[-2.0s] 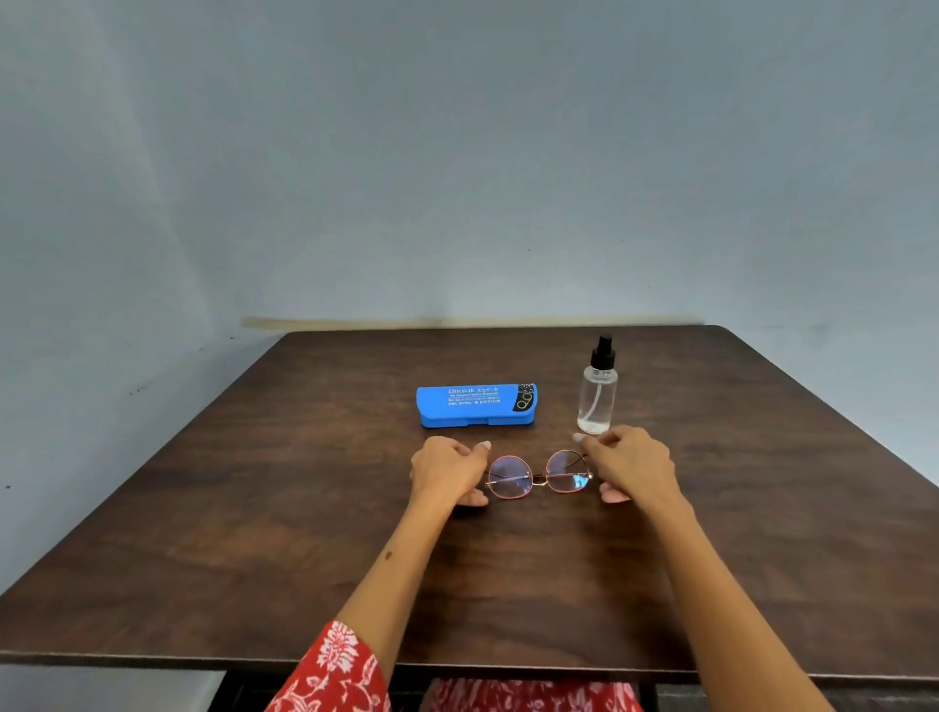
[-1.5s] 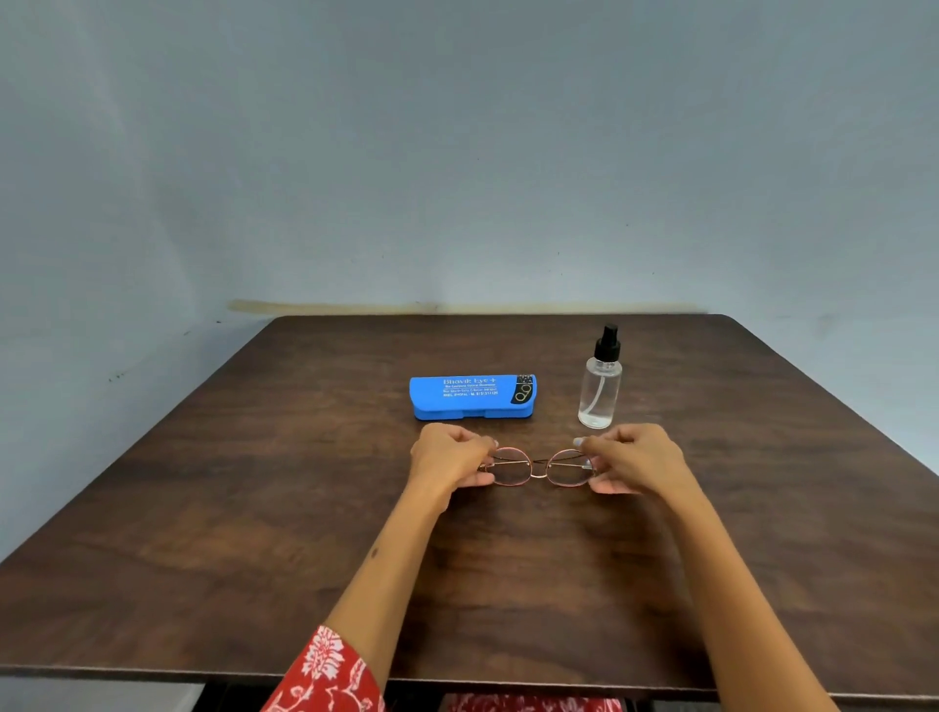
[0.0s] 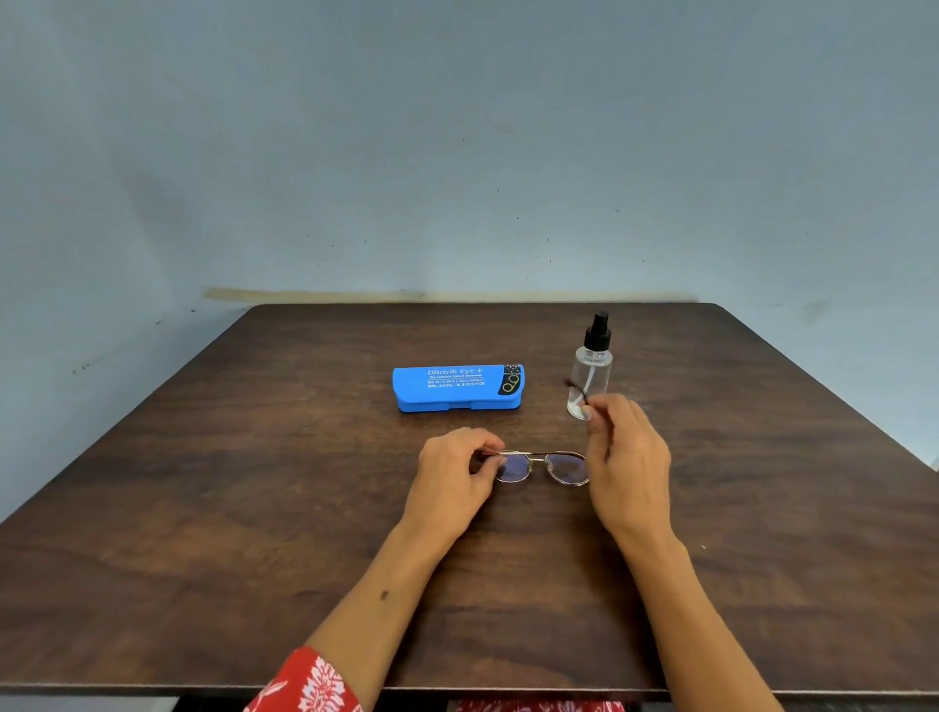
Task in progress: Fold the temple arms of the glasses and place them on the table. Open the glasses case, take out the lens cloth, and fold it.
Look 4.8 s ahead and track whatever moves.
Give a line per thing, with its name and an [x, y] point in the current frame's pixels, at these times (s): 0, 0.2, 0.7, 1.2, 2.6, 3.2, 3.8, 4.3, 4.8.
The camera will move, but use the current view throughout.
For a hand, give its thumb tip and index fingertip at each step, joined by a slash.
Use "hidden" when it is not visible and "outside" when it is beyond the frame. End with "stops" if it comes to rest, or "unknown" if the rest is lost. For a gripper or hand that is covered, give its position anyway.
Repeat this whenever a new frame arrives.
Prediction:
metal-framed glasses: [537, 464] [541, 466] [547, 462] [558, 459] [531, 452] stops
blue glasses case: [459, 388] [459, 388] [459, 388] [459, 388] [457, 386] [407, 395] [403, 390] [400, 379] [398, 380]
left hand: [503, 456]/[506, 438] [510, 453]/[513, 441] [505, 444]/[510, 432] [502, 442]/[495, 416] [423, 424]/[375, 357] [383, 420]/[359, 368] [388, 422]/[342, 352] stops
right hand: [592, 408]/[586, 406] [622, 407]/[614, 395] [632, 403]/[622, 392] [645, 404]/[637, 391] [430, 412]/[453, 345] [392, 404]/[394, 375] [394, 376]/[389, 359] [397, 345]/[396, 331] [445, 378]/[451, 363]

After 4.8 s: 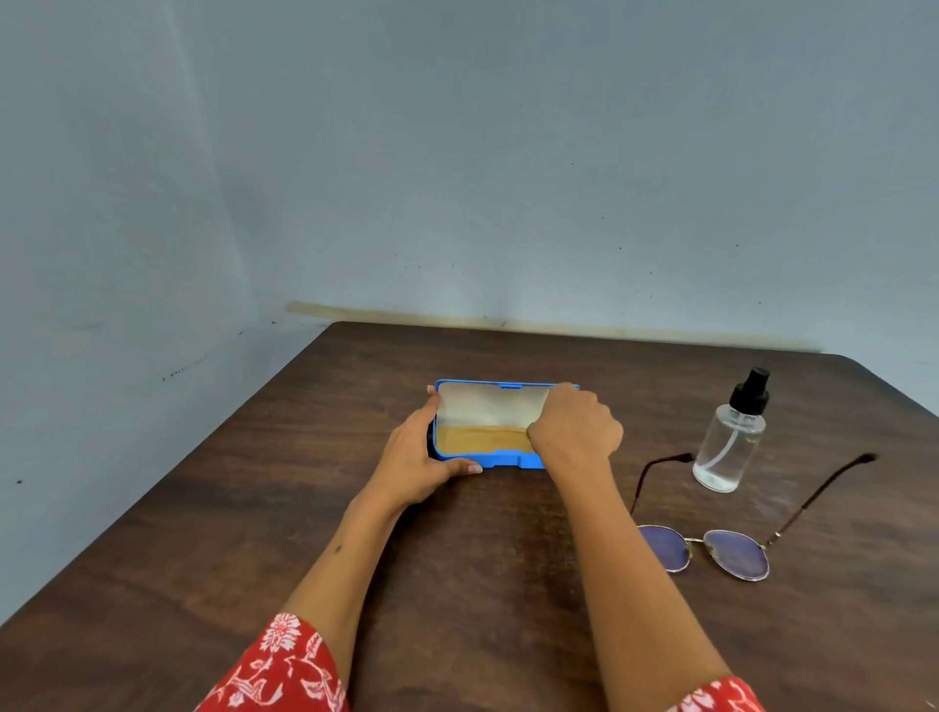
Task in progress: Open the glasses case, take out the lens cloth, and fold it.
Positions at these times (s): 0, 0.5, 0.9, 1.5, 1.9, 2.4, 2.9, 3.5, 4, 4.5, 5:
yellow lens cloth: [487, 439] [478, 439] [486, 428] [565, 413] [685, 624] outside outside [699, 705] [664, 680] [639, 651] [632, 666]
left hand: [482, 463]/[435, 381] [478, 461]/[435, 383] [477, 463]/[434, 388] [478, 450]/[421, 378] [608, 510]/[589, 472] [687, 657]/[685, 652] [647, 631]/[648, 587] [624, 608]/[625, 590] [629, 623]/[621, 585] [613, 639]/[598, 588] [598, 646]/[618, 618]
right hand: [554, 427]/[558, 409] [541, 434]/[547, 419] [520, 401]/[538, 392] [535, 323]/[562, 333] [579, 415]/[603, 445] [624, 473]/[667, 526] [694, 648]/[666, 663] [668, 623]/[635, 603] [646, 583]/[621, 574] [630, 612]/[642, 575] [635, 645]/[628, 649]

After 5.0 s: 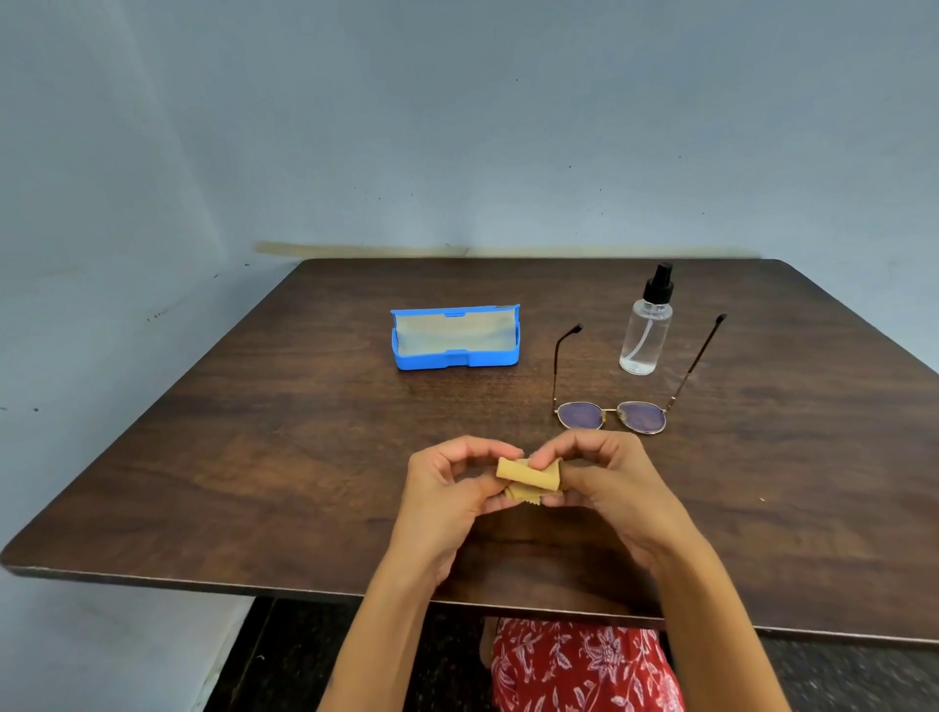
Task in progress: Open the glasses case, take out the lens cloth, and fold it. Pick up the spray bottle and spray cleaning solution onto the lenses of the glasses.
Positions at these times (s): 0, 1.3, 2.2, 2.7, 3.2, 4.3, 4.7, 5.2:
metal-framed glasses: [610, 413] [610, 413] [610, 413] [610, 413] [610, 413] [590, 379] [562, 339] [546, 333]
clear spray bottle with black nozzle: [648, 323] [648, 323] hidden hidden [705, 413] [641, 364] [558, 360] [585, 353]
left hand: [511, 475]/[523, 452] [590, 478]/[602, 462] unknown
right hand: [541, 474]/[528, 469] [653, 446]/[655, 455] unknown

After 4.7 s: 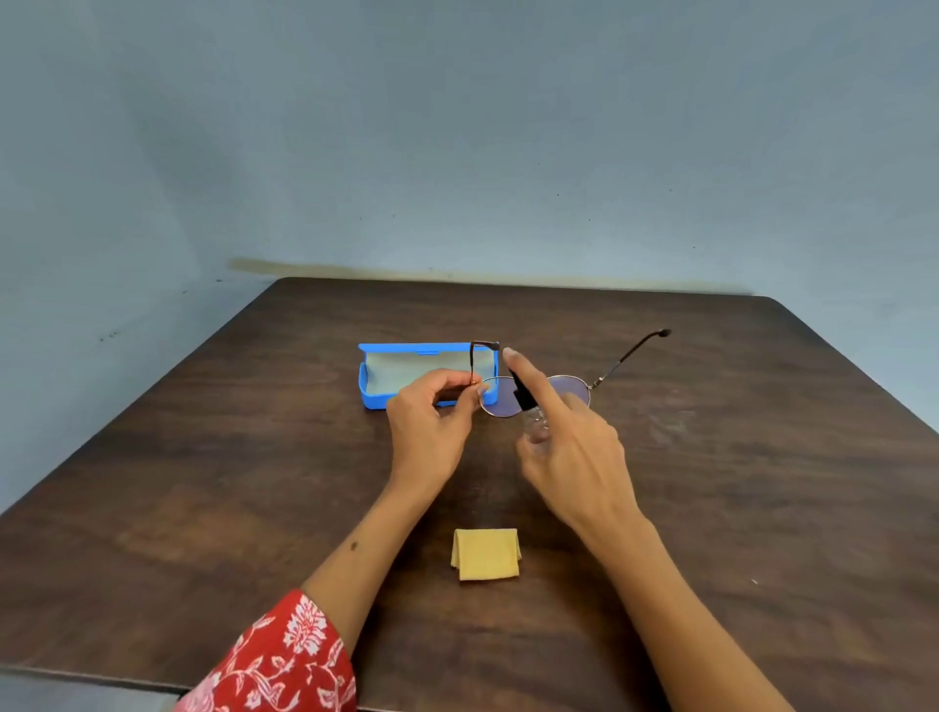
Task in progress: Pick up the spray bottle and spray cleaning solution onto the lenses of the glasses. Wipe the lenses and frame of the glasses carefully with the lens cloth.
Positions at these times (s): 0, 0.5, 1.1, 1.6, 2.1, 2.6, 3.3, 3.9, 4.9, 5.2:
metal-framed glasses: [540, 388] [522, 382] [509, 376] [498, 373] [497, 375] [500, 388] [477, 418] [496, 406] [499, 400] [494, 397]
yellow lens cloth: [487, 553] [487, 553] [487, 553] [487, 553] [487, 553] [484, 555] [496, 405] [459, 425] stops
clear spray bottle with black nozzle: [534, 414] [564, 408] [588, 415] [631, 369] [636, 382] stops
left hand: [483, 386]/[482, 375] [467, 376]/[464, 363] [452, 370]/[449, 356] [438, 368]/[433, 354] [442, 370]/[435, 354] [447, 383]/[445, 372] [452, 411]/[449, 406] [448, 413]/[449, 407] [454, 414]/[447, 399] [451, 412]/[443, 398]
right hand: [529, 430]/[512, 343] [552, 429]/[550, 337] [578, 424]/[570, 352] [602, 370]/[636, 342] [599, 394]/[674, 351] [462, 561]/[484, 509] [504, 409]/[488, 398] [472, 444]/[463, 426] [474, 446]/[463, 419] [469, 450]/[459, 425]

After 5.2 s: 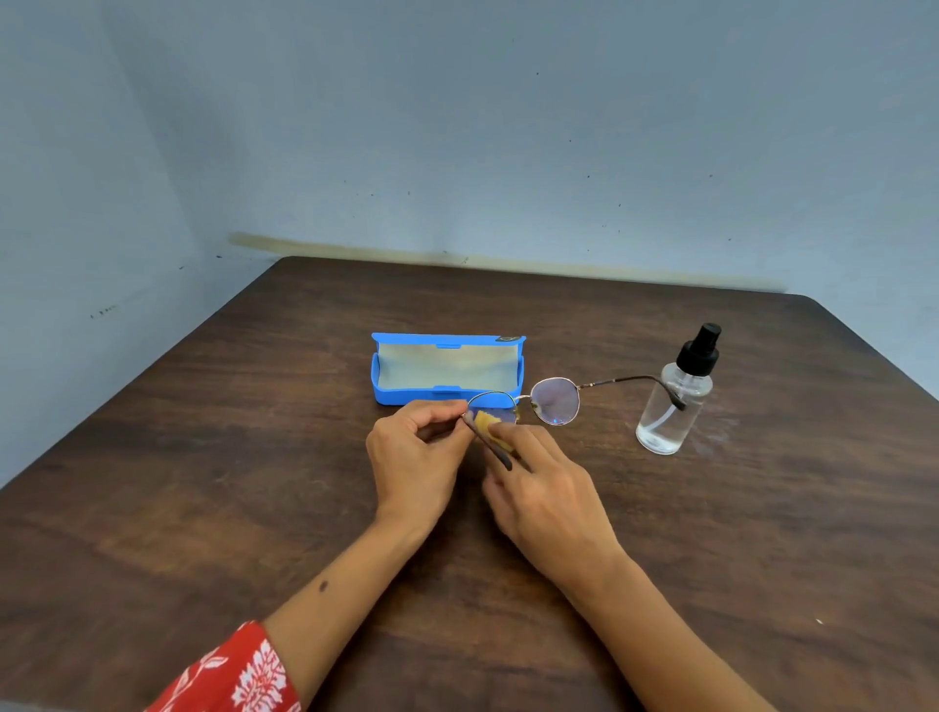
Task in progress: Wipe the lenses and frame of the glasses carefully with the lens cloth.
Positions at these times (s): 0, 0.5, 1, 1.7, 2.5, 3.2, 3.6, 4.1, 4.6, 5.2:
metal-framed glasses: [524, 399] [524, 402] [522, 405] [520, 408] [519, 409] [519, 405] [520, 408] [522, 410] [534, 412] [541, 410]
yellow lens cloth: [490, 427] [494, 422] [494, 423] [478, 424] [481, 424] [491, 417] [478, 420] [478, 422] [496, 414] [502, 403]
right hand: [496, 459]/[483, 429] [503, 463]/[490, 438] [503, 464]/[490, 441] [491, 458]/[480, 447] [496, 457]/[481, 433] [502, 459]/[486, 432] [496, 468]/[480, 442] [495, 464]/[479, 440] [513, 451]/[497, 421] [520, 442]/[505, 412]

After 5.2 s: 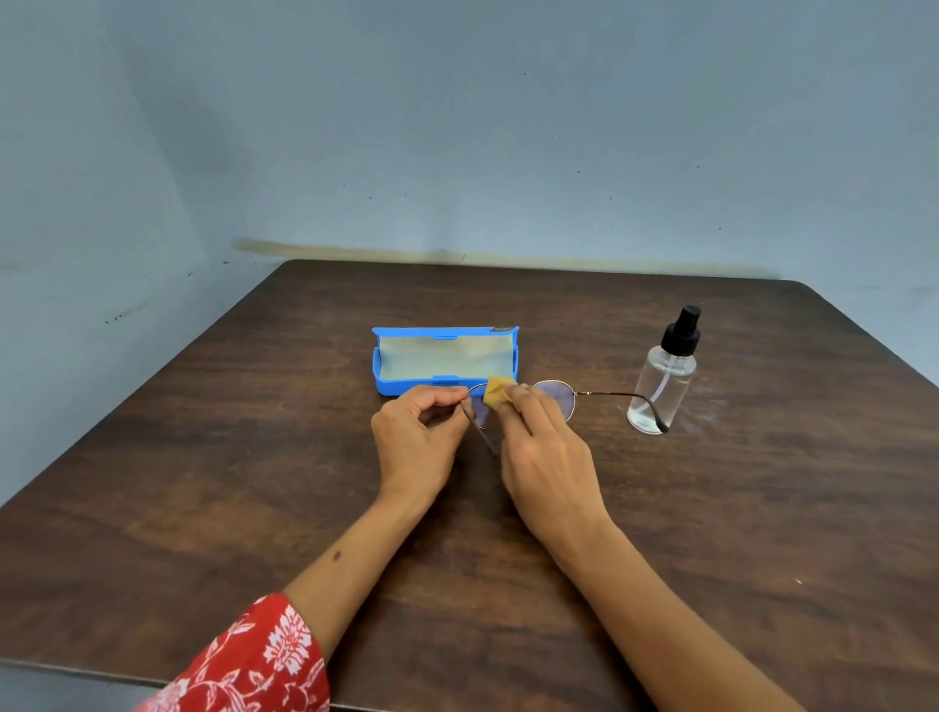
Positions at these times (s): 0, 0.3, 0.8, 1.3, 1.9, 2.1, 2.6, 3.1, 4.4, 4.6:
yellow lens cloth: [497, 391] [499, 386] [483, 401] [477, 403] [489, 396] [498, 386] [477, 404] [494, 389] [485, 400] [497, 388]
right hand: [514, 426]/[500, 398] [515, 422]/[502, 391] [499, 428]/[486, 402] [497, 434]/[484, 412] [510, 435]/[493, 399] [514, 428]/[501, 393] [498, 435]/[482, 408] [510, 432]/[497, 398] [503, 433]/[486, 406] [513, 426]/[498, 394]

